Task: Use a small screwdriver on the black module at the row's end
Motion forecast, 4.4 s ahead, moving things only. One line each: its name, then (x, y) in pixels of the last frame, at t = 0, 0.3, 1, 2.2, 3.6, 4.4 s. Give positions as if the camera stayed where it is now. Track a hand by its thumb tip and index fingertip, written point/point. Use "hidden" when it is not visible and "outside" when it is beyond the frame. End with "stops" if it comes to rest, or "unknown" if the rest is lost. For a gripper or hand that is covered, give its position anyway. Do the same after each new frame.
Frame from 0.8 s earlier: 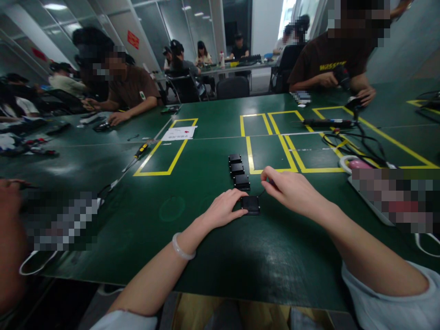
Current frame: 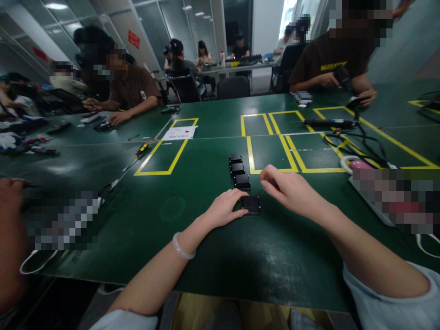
small screwdriver with dark red handle: (268, 186) (260, 187) (271, 185) (273, 184) (256, 196) (265, 187)
left hand: (249, 212)/(250, 199) (249, 212)/(249, 198) (248, 211)/(250, 198) (132, 190)/(128, 189) (249, 213)/(249, 198) (252, 213)/(250, 197)
right hand: (264, 183)/(264, 183) (256, 190)/(256, 190) (270, 182)/(267, 181) (269, 179)/(269, 179) (250, 194)/(255, 197) (261, 183)/(266, 187)

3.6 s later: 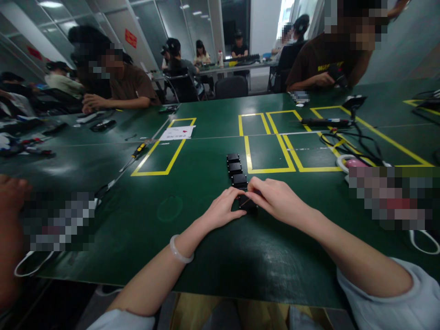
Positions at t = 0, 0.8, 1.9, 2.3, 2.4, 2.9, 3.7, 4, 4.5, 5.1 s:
small screwdriver with dark red handle: (253, 195) (262, 186) (281, 171) (281, 169) (280, 169) (280, 170) (264, 189) stops
left hand: (246, 213)/(247, 198) (249, 212)/(247, 196) (244, 207)/(255, 197) (247, 206)/(247, 192) (244, 199)/(250, 189) (243, 196)/(253, 198) (245, 208)/(244, 194) stops
right hand: (247, 194)/(251, 196) (257, 182)/(262, 186) (278, 164)/(282, 168) (277, 166)/(280, 168) (276, 166)/(280, 168) (275, 166)/(279, 168) (259, 182)/(263, 185) stops

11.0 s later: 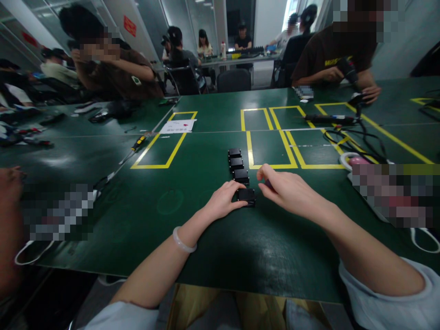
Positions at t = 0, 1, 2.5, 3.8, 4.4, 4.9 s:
left hand: (248, 204)/(246, 191) (248, 203)/(247, 191) (247, 204)/(247, 188) (110, 157)/(109, 150) (241, 191)/(249, 194) (240, 189)/(248, 193)

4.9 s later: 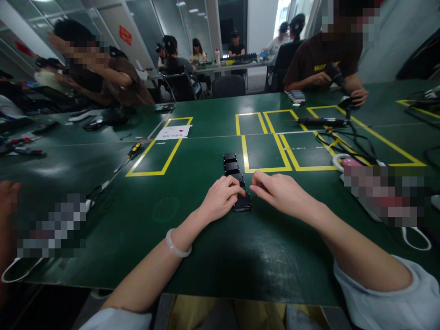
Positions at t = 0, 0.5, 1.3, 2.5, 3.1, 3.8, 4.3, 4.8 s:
left hand: (236, 194)/(244, 198) (236, 192)/(244, 195) (245, 209)/(244, 193) stops

